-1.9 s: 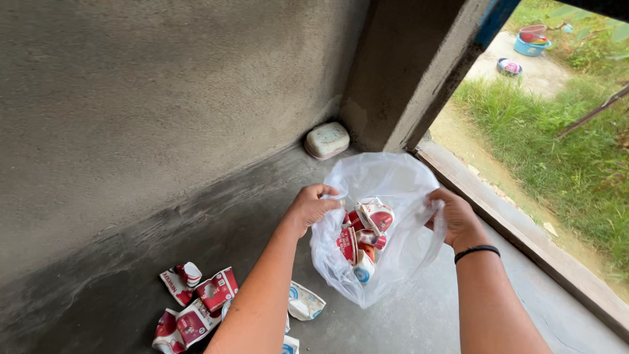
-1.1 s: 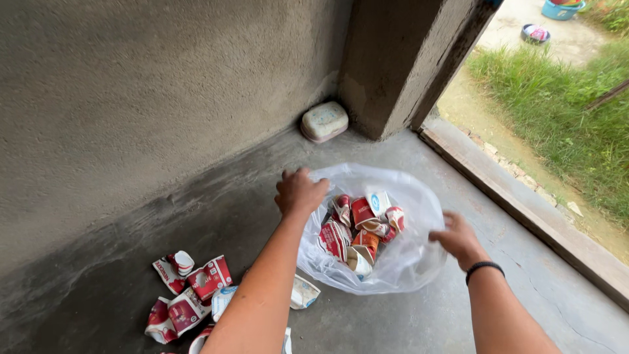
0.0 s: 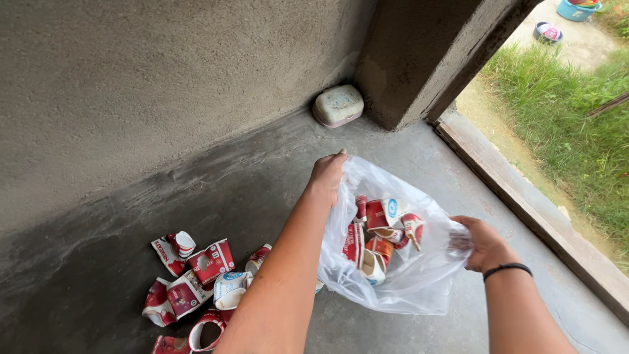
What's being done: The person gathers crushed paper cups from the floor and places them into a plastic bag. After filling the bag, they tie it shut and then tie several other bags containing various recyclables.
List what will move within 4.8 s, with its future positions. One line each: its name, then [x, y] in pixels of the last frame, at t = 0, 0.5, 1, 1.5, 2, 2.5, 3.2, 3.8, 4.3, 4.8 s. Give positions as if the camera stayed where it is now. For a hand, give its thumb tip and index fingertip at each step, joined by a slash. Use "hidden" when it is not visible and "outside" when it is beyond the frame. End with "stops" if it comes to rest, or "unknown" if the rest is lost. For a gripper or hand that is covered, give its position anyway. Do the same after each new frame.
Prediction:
flattened red cup with white icons: [211, 261] [211, 261] [211, 261] [211, 261] [211, 261] [211, 261] [219, 256] [312, 166] [420, 224] [398, 240]
left hand: [345, 150]/[352, 157] [357, 209]/[338, 150] [326, 195]/[331, 153] [313, 181]/[303, 170] [243, 218]/[237, 208] [206, 226]/[182, 215] [221, 227]/[216, 222] [309, 170]/[308, 163] [405, 222]/[394, 217] [375, 221]/[377, 212]
right hand: [456, 220]/[448, 225] [441, 192]/[456, 180] [457, 226]/[464, 220] [392, 190]/[394, 180] [287, 229]/[287, 214] [240, 238]/[244, 222] [238, 258]/[236, 241] [317, 155]/[321, 145] [412, 223]/[416, 213] [410, 198]/[418, 184]

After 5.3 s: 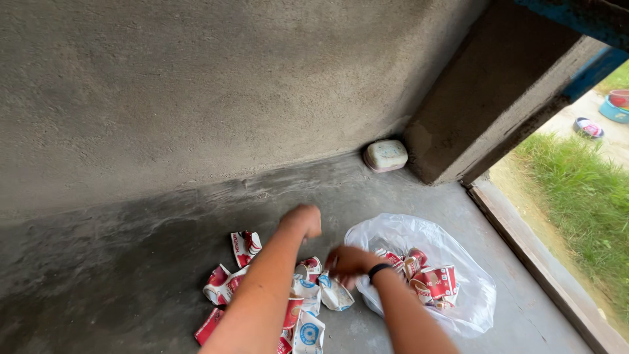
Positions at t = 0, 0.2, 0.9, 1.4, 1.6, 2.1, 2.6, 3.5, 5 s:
crushed white cup with small blue mark: [335, 293] [326, 288] [326, 259] [403, 212] [436, 247] [410, 269] stops
crumpled white and blue paper cup: [307, 294] [307, 294] [307, 294] [307, 294] [307, 294] [307, 294] [307, 294] [304, 285] [311, 259]
crushed Nescafe cup with white base: [246, 246] [246, 246] [246, 246] [246, 246] [246, 246] [246, 246] [239, 249] [257, 190] [257, 190]
red paper cup with stained interior: [256, 317] [256, 317] [256, 317] [256, 317] [256, 317] [256, 317] [243, 315] [255, 233] [255, 233]
flat red Nescafe cup: [209, 326] [209, 326] [209, 326] [209, 326] [209, 326] [209, 326] [202, 320] [190, 310] [191, 239]
flattened white cup with red swirls: hidden [239, 348] [239, 348] [239, 348] [239, 348] [239, 348] outside [222, 252] [222, 252]
flat white cup with blue circle: [309, 333] [309, 333] [309, 333] [309, 333] [309, 333] [309, 333] [309, 333] [295, 339] [258, 272]
left hand: [311, 227]/[312, 225] [320, 252]/[321, 248] [316, 246]/[311, 242] [399, 207]/[383, 194] [426, 257]/[407, 229] [372, 234]/[366, 224] [239, 258]/[213, 233] [204, 315]/[190, 321] [314, 243]/[315, 232]
right hand: [333, 274]/[330, 269] [331, 301]/[339, 296] [323, 282]/[323, 270] [397, 223]/[407, 218] [430, 257]/[436, 247] [395, 241]/[401, 229] outside [305, 347]/[311, 326] [314, 255]/[332, 231]

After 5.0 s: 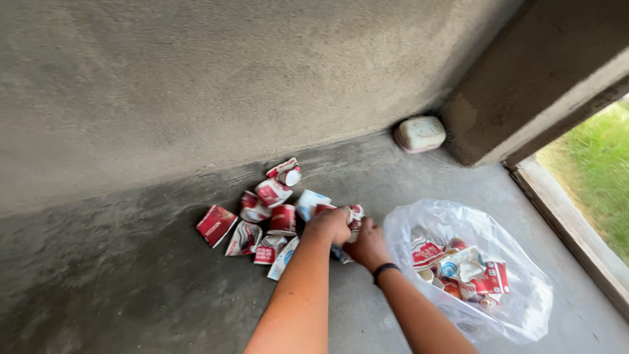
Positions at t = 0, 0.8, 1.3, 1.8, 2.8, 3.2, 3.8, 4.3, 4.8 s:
crumpled white and blue paper cup: [343, 248] [444, 210] [475, 262] [457, 263] stops
small crumpled red and white cup: [354, 215] [354, 215] [354, 215] [354, 215] [349, 209] [349, 219] [463, 208] [445, 237] [434, 239]
left hand: [346, 232]/[347, 219] [447, 200]/[434, 201] [464, 265]/[461, 243] [434, 239]/[447, 202] [345, 217]/[345, 199] [344, 219]/[342, 204] [461, 216]/[453, 197] [437, 248]/[432, 218] [425, 237]/[426, 226]
right hand: [344, 243]/[363, 218] [454, 203]/[448, 202] [478, 261]/[478, 252] [471, 228]/[472, 230] [350, 203]/[359, 199] [355, 207]/[348, 214] [474, 197]/[465, 198] [451, 229]/[442, 226] [439, 227]/[438, 227]

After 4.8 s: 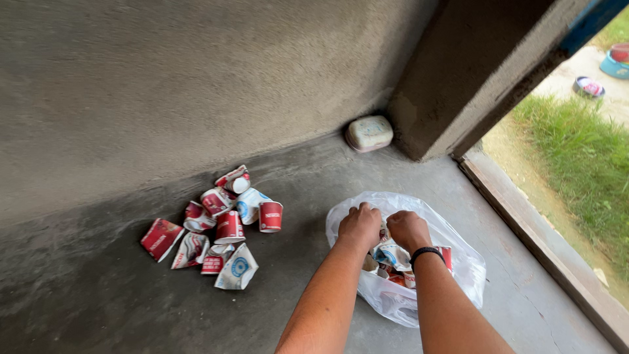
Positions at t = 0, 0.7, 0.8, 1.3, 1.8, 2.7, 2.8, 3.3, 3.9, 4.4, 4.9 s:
red Nescafe paper cup: [270, 216] [270, 216] [270, 216] [276, 210] [307, 182] [398, 228] [396, 228] [378, 226] stops
squashed white and blue paper cup: [251, 205] [251, 205] [251, 205] [251, 205] [251, 205] [251, 205] [251, 205] [251, 205] [251, 205] [255, 197] [277, 175]
left hand: [372, 231]/[373, 220] [281, 193]/[272, 179] [277, 205]/[264, 189] [282, 218]/[266, 201] [314, 179]/[295, 174] [396, 228]/[378, 228] [392, 227]/[376, 228] [344, 202]/[341, 198] [242, 198]/[231, 190] [249, 209]/[239, 204] [271, 186]/[262, 176]
right hand: [389, 220]/[390, 220] [295, 188]/[296, 183] [287, 200]/[290, 193] [287, 212]/[287, 212] [317, 179]/[313, 185] [404, 227]/[407, 226] [401, 224]/[406, 223] [380, 193]/[381, 193] [267, 197]/[274, 187] [264, 205]/[272, 194] [285, 182]/[295, 171]

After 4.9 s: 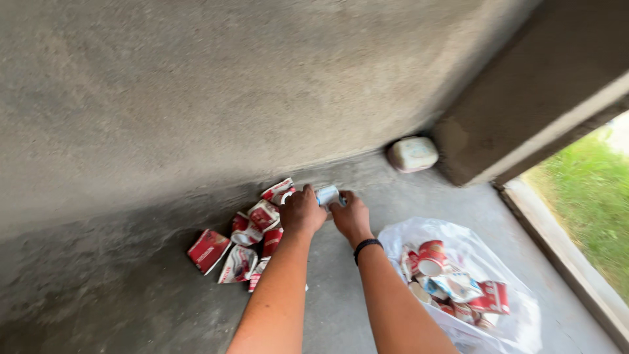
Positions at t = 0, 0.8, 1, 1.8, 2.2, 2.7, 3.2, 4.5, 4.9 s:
translucent white plastic bag: [460, 287] [460, 287] [460, 287] [460, 287] [460, 287] [460, 287] [460, 287] [460, 287] [444, 292]
squashed white and blue paper cup: [328, 197] [464, 257] [458, 272] [448, 261] [441, 254] stops
crushed Nescafe cup with white base: [279, 191] [279, 191] [279, 191] [279, 191] [279, 191] [279, 191] [307, 191] [446, 268] hidden
left hand: [321, 207]/[311, 195] [448, 263]/[441, 255] [433, 264]/[434, 258] [393, 218]/[391, 208] [296, 199]/[287, 187] [285, 206]/[281, 197] [311, 204]/[306, 195] [438, 277]/[435, 263] [397, 254]/[384, 234]
right hand: [331, 203]/[341, 192] [457, 249]/[461, 245] [447, 274]/[454, 261] [423, 214]/[427, 198] [323, 202]/[323, 185] [289, 212]/[289, 188] [322, 198]/[312, 193] [463, 266]/[460, 261] [498, 292]/[499, 298]

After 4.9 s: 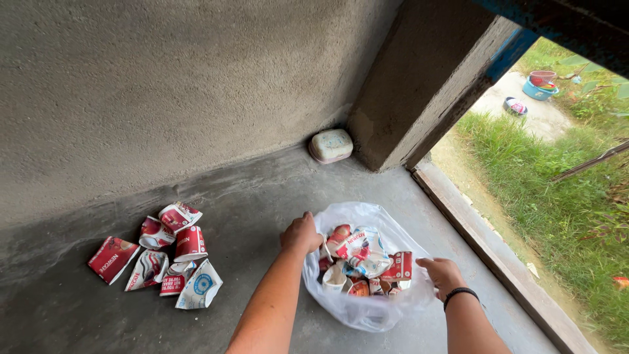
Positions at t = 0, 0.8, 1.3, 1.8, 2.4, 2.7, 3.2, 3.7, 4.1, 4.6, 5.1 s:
translucent white plastic bag: [367, 265] [362, 233] [352, 248] [341, 247] stops
red paper cup with stained interior: [190, 243] [190, 243] [190, 243] [190, 243] [190, 243] [190, 243] [190, 243] [201, 244] [218, 230] [312, 176] [355, 222]
left hand: [321, 237]/[309, 221] [311, 194]/[306, 184] [332, 234]/[312, 197] [308, 220]/[286, 188] [307, 199]/[300, 177] [265, 190]/[257, 179] [183, 231]/[168, 227] [195, 239]/[186, 244] [216, 216]/[203, 229] [314, 175]/[297, 180] [355, 225]/[343, 221]
right hand: [418, 258]/[422, 264] [424, 216]/[424, 210] [393, 252]/[394, 245] [398, 234]/[416, 227] [402, 221]/[416, 213] [346, 183]/[350, 172] [215, 226]/[219, 216] [203, 236]/[217, 232] [234, 223]/[232, 225] [328, 169]/[325, 170] [367, 216]/[366, 218]

